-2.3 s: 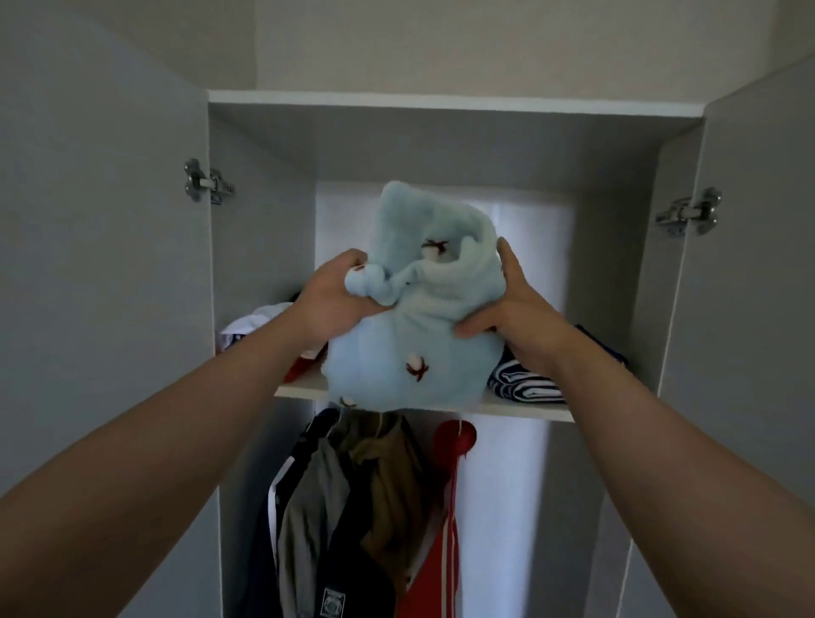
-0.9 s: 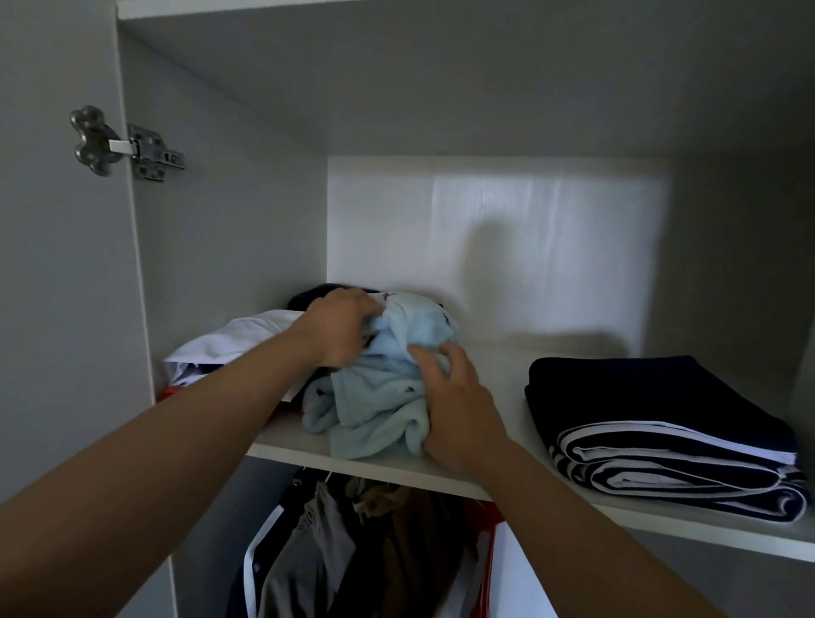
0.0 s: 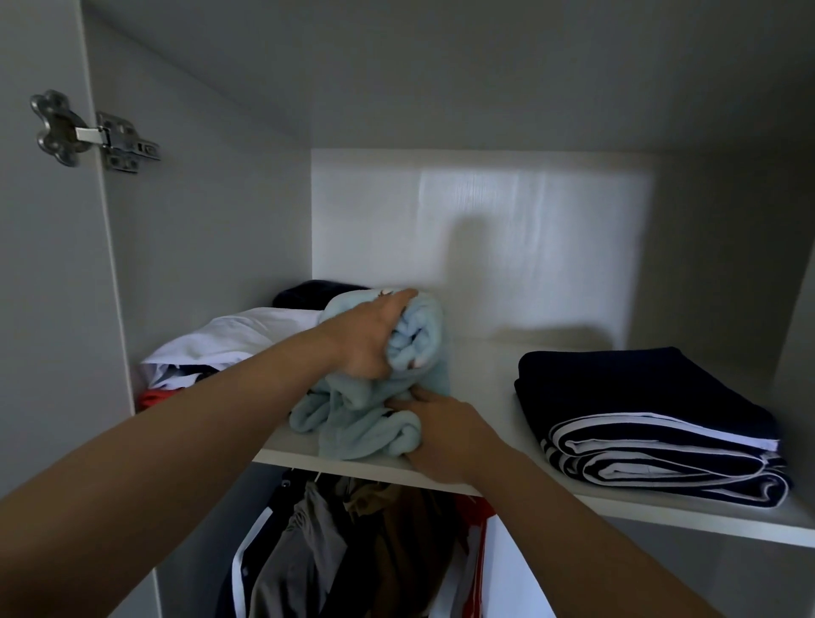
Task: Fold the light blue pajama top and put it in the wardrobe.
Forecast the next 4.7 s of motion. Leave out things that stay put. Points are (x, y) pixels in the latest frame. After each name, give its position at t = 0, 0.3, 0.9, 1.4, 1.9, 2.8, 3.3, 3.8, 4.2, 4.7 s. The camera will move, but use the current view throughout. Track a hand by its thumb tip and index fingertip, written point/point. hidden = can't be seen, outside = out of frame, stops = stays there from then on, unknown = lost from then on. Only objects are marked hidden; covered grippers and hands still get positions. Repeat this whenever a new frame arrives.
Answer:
light blue pajama top: (376, 380) (377, 375) (381, 353) (374, 357) (366, 382) (367, 392) (371, 376) (372, 389) (372, 389) hidden
left hand: (396, 372)/(405, 292) (378, 324)/(387, 302) (358, 356)/(374, 320) (373, 377)/(387, 359) (361, 352)/(360, 368) (375, 327)/(370, 313) (372, 295)/(370, 304) (401, 291)/(402, 294) (551, 411)/(566, 365) unknown
right hand: (394, 437)/(388, 412) (380, 444)/(384, 401) (375, 415)/(380, 403) (415, 410)/(410, 415) (379, 309)/(383, 303) (398, 332)/(426, 322) (405, 305)/(417, 308) (463, 302)/(463, 331) (636, 407)/(644, 392) unknown

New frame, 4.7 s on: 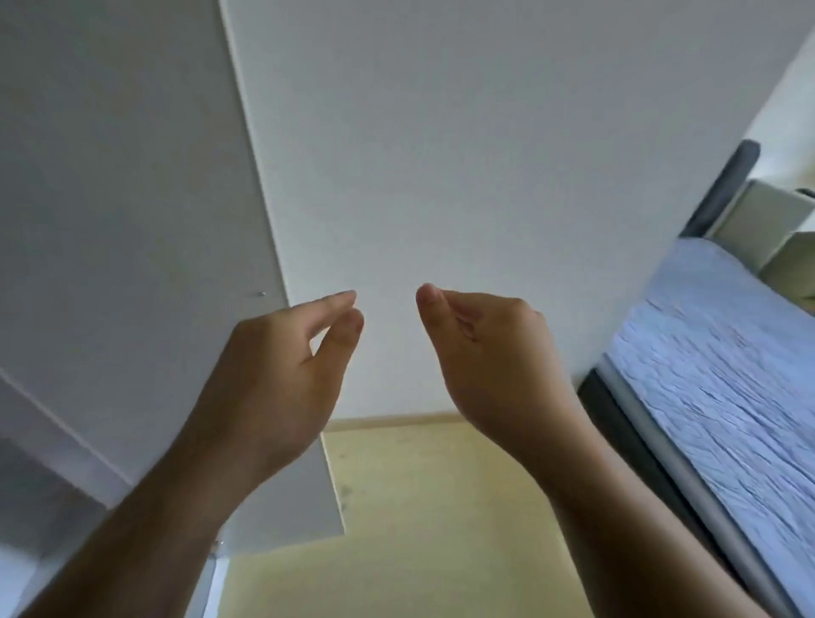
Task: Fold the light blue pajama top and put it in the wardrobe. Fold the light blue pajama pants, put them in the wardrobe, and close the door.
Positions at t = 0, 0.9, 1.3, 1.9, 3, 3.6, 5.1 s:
left hand: (358, 307)/(356, 285) outside outside outside outside outside outside
right hand: (427, 284)/(469, 342) outside outside outside outside outside outside

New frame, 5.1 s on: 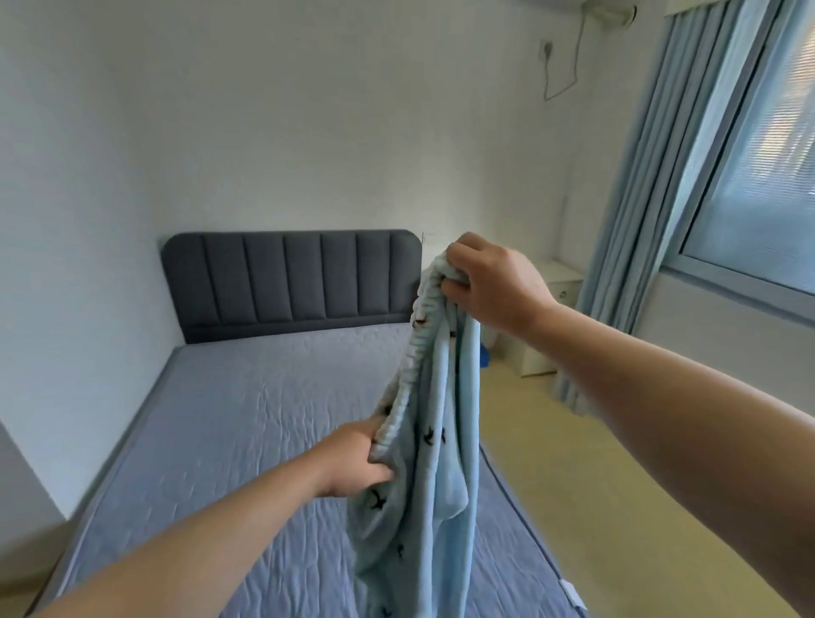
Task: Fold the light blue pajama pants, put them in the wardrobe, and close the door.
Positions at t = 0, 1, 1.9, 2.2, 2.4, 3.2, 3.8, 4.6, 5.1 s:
light blue pajama pants: (427, 446) (359, 425) (370, 438) (376, 444) (374, 441) (333, 414) (347, 386) (308, 329) (321, 590)
left hand: (391, 474)/(406, 443) (195, 313)/(199, 318) (292, 314)/(322, 308) (407, 320)/(371, 297) (363, 304)/(353, 292) (259, 261)/(277, 231) (283, 310)/(284, 307) (244, 296)/(246, 277) outside
right hand: (452, 279)/(465, 279) (469, 299)/(502, 305) (400, 316)/(369, 315) (406, 307)/(366, 309) (419, 311)/(373, 313) (382, 287)/(362, 246) (370, 305)/(365, 298) (354, 287)/(338, 267) outside

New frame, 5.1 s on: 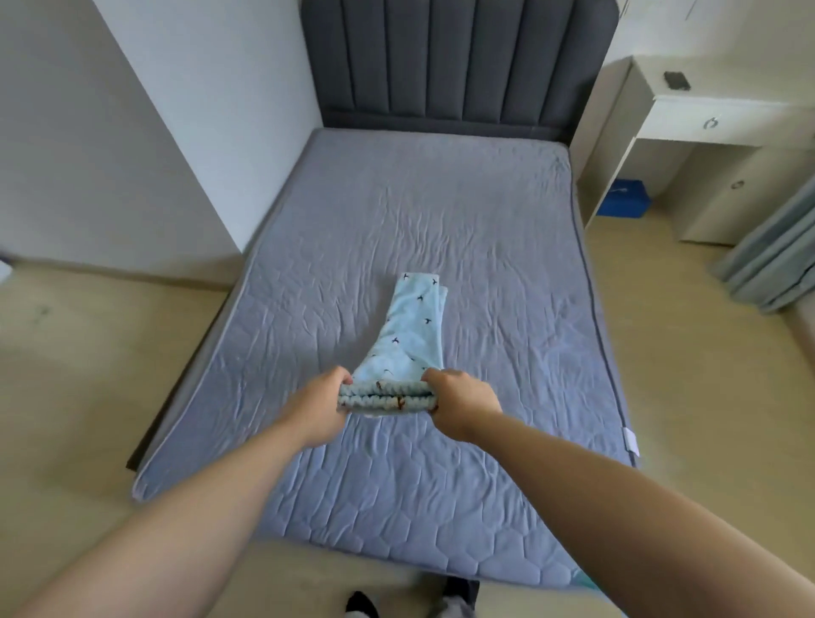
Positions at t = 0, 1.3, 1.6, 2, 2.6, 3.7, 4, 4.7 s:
light blue pajama pants: (404, 347) (357, 471) (383, 436) (389, 445) (390, 446) (384, 441) (379, 461) (377, 484)
left hand: (347, 405)/(350, 390) (299, 492)/(317, 478) (361, 395)/(357, 385) (383, 372)/(383, 368) (382, 391)/(386, 391) (387, 437)/(381, 429) (325, 444)/(353, 461) (345, 506)/(330, 504)
right hand: (436, 401)/(431, 391) (378, 525)/(381, 503) (412, 408)/(416, 396) (421, 383)/(429, 375) (413, 393)/(414, 385) (391, 423)/(398, 413) (394, 492)/(386, 482) (379, 508)/(387, 518)

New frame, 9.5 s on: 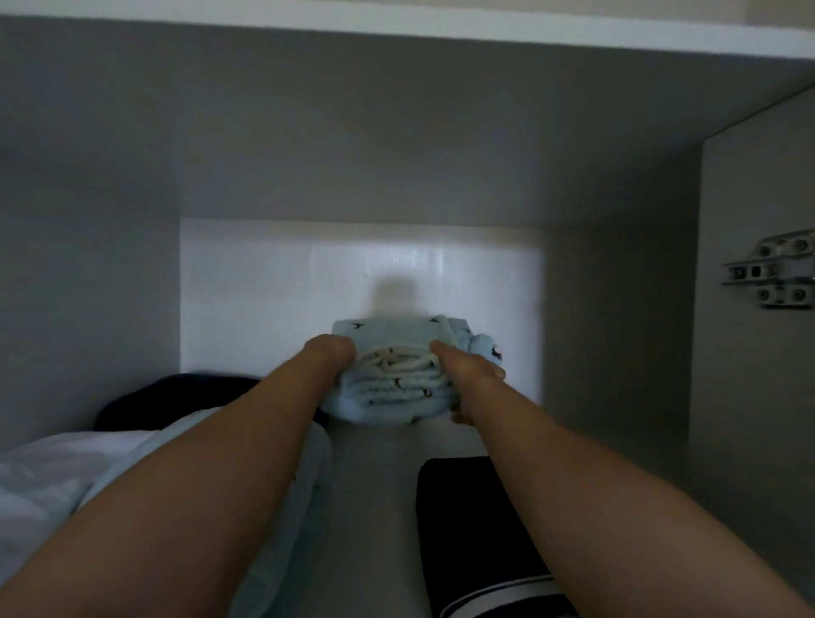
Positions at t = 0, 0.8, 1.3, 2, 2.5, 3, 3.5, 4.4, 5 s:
light blue pajama top: (290, 491) (290, 491) (208, 540) (227, 505) (332, 343) (401, 356) (408, 382) stops
light blue pajama pants: (401, 370) (379, 441) (388, 439) stops
folded navy garment with white stripes: (484, 542) (484, 542) (484, 542) (484, 542) (484, 542) (484, 542) (484, 542) (544, 546) (333, 547)
left hand: (347, 353)/(324, 349) (327, 400)/(331, 388) (181, 462)/(152, 458) (211, 517)/(148, 471) (276, 320)/(324, 354) (376, 333)/(366, 357) (392, 390)/(394, 349) (559, 555)/(527, 567) (273, 591)/(300, 556)
right hand: (427, 344)/(478, 370) (345, 425)/(372, 438) (244, 478)/(293, 549) (261, 476)/(272, 457) (369, 333)/(368, 313) (440, 350)/(439, 347) (430, 392)/(429, 378) (571, 513)/(580, 511) (297, 603)/(311, 576)

